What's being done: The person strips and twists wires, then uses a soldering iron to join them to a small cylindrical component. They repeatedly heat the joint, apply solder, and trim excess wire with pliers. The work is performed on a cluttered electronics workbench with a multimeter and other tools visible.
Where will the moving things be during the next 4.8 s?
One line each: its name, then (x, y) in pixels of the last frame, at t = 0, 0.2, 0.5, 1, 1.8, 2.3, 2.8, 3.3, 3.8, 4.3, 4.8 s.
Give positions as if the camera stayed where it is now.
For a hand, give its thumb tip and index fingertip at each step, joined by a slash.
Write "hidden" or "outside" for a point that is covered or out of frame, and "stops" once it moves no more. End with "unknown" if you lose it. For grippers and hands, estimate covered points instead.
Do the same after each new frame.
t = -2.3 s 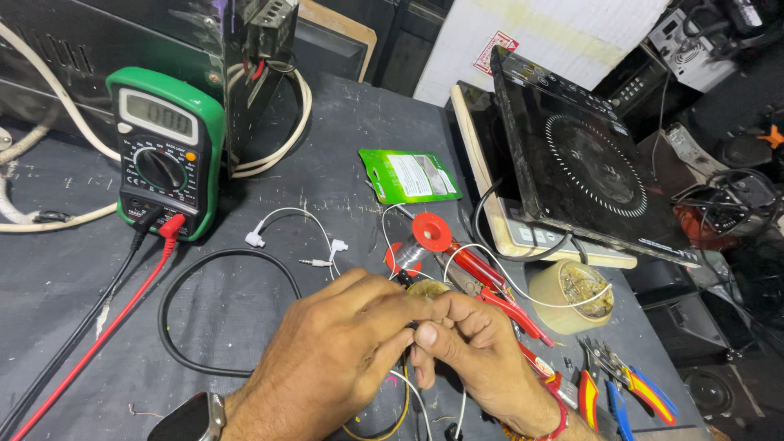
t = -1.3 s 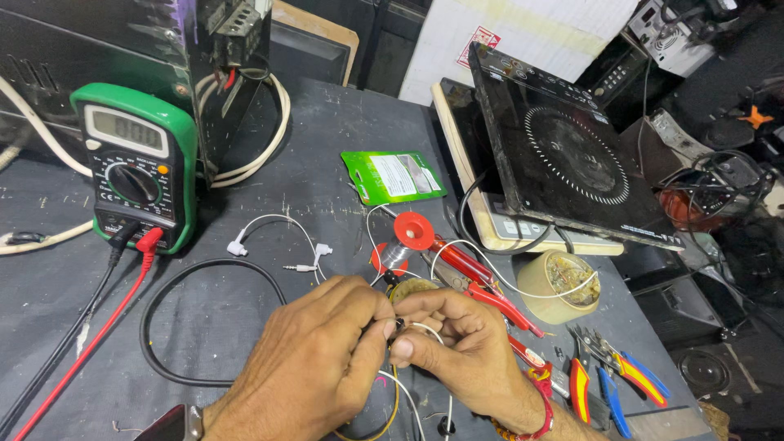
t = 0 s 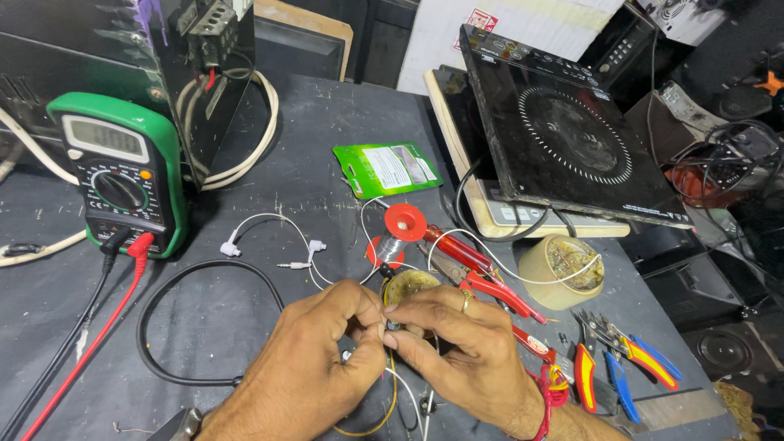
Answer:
white earphone cable: (430, 398) (442, 338) (442, 327) (444, 325) (406, 303) (405, 304) (412, 307) (407, 321) (435, 326) (407, 316) (424, 320)
small round earbud driver: (388, 325) (398, 328) (400, 327) (404, 321) (379, 304) (379, 306) (380, 307) (381, 310) (390, 320) stops
left hand: (378, 342)/(370, 325) (376, 345)/(374, 327) (378, 338)/(375, 323) (388, 333)/(396, 301) (363, 307)/(360, 301) (366, 302)/(363, 307) (372, 310)/(375, 310) (369, 310)/(377, 309) (376, 314)/(386, 315) (375, 306)/(388, 309) (374, 306)/(387, 314)
right hand: (391, 342)/(396, 315) (393, 341)/(404, 322) (397, 342)/(405, 322) (404, 338)/(407, 316) (423, 312)/(418, 296) (425, 312)/(422, 300) (413, 323)/(412, 297) (411, 336)/(410, 314) (416, 329)/(420, 315) (412, 329)/(412, 315) (410, 330)/(413, 308)

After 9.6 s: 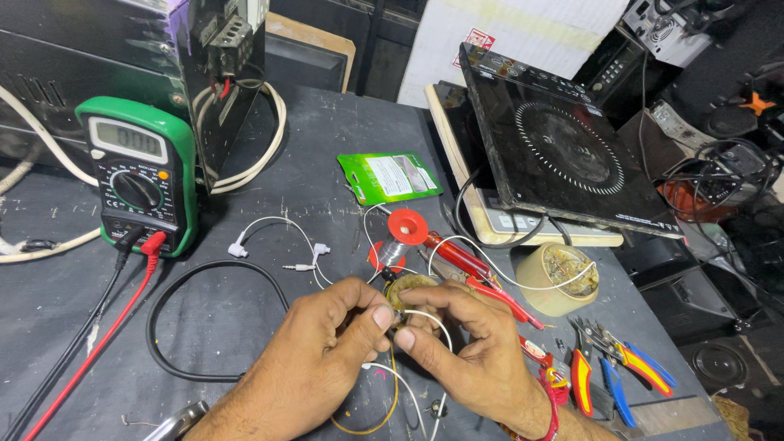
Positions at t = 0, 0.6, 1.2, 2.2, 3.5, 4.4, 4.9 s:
white earphone cable: (437, 321) (439, 322) (438, 327) (452, 341) (448, 332) (448, 387) (456, 395)
left hand: (387, 315)/(392, 325) (387, 327)/(387, 334) (392, 317)/(395, 324) (398, 323)/(405, 335) (397, 332)/(396, 332) (402, 347)/(387, 320) (396, 332)/(397, 312)
right hand: (402, 338)/(404, 299) (402, 339)/(399, 303) (404, 343)/(409, 301) (403, 341)/(409, 313) (417, 339)/(423, 301) (409, 325)/(405, 320) (409, 319)/(404, 320)

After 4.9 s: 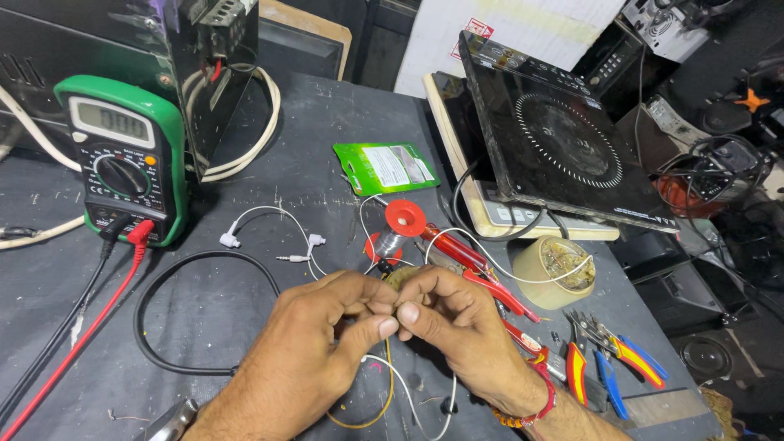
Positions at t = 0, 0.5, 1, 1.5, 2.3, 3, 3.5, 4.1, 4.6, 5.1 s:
white earphone cable: (453, 386) (441, 361) (440, 387) (445, 374) stops
left hand: (393, 322)/(394, 302) (387, 321)/(391, 321) (382, 322)/(396, 303) (390, 321)/(401, 310) (395, 330)/(401, 299) (367, 295)/(382, 291) (372, 305)/(382, 301) (370, 305)/(376, 295) (371, 324)/(378, 300) (365, 318)/(379, 298)

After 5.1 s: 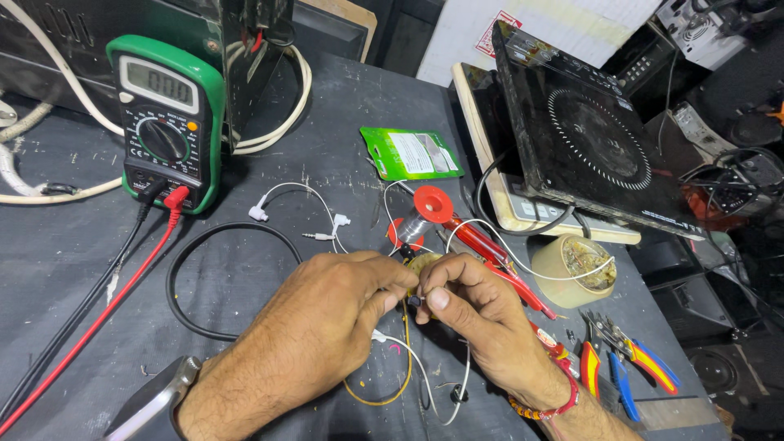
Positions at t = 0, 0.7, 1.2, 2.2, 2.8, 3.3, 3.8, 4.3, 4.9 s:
white earphone cable: (468, 359) (466, 363) (467, 365) (487, 345) (493, 306) (470, 267) (473, 280) stops
small round earbud driver: (414, 300) (412, 303) (413, 303) (449, 276) (514, 273) (528, 245) (520, 238) (520, 243) (529, 244)
black earbud shell: (459, 394) (459, 394) (459, 394) (459, 394) (469, 328) (421, 293) (418, 296) stops
left hand: (397, 302)/(411, 283) (401, 296)/(414, 281) (398, 309)/(408, 291) (391, 309)/(384, 293) (479, 350)/(469, 325) (443, 309)/(426, 277) (439, 312)/(430, 283) (438, 316)/(428, 293) (427, 322)/(425, 283)
right hand: (435, 294)/(428, 295) (432, 297)/(427, 300) (432, 297)/(426, 300) (470, 270)/(462, 268) (538, 270)/(523, 260) (547, 248)/(531, 245) (533, 247)/(533, 208) (535, 246)/(522, 228) (538, 260)/(546, 235)

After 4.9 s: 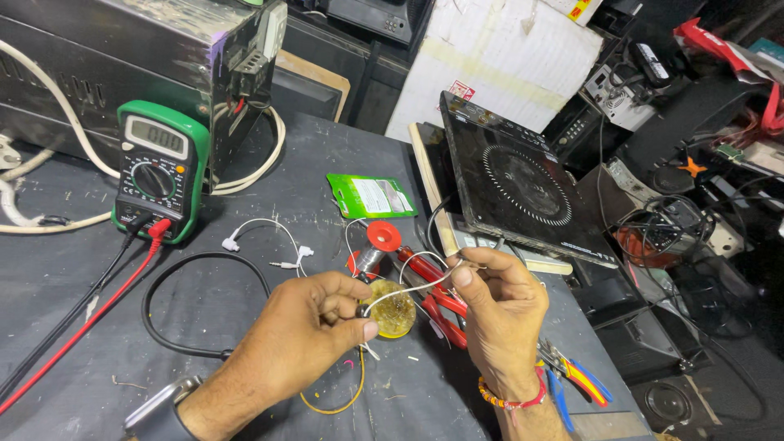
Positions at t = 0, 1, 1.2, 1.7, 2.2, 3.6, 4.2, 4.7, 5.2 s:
white earphone cable: (412, 289) (404, 300) (405, 300) (401, 309) (404, 302) (406, 279) (407, 284) (413, 286) (420, 284)
small round earbud driver: (454, 262) (437, 282) (440, 289) (426, 304) (442, 296) hidden hidden hidden hidden
black earbud shell: (363, 311) (370, 310) (370, 306) (378, 304) (382, 298) (390, 300) (389, 303) (399, 300) (416, 295)
left hand: (372, 328)/(373, 297) (371, 317)/(381, 298) (370, 315)/(383, 298) (370, 317)/(393, 306) (368, 306)/(382, 293) (373, 308)/(383, 316) (372, 312)/(378, 328) (374, 320)/(373, 330) (370, 325)/(372, 329)
right hand: (462, 274)/(468, 254) (434, 298)/(446, 282) (436, 303)/(448, 291) (425, 316)/(437, 306) (438, 306)/(449, 295) (386, 328)/(384, 269) (378, 320)/(372, 302) (387, 317)/(382, 300) (401, 311)/(393, 297)

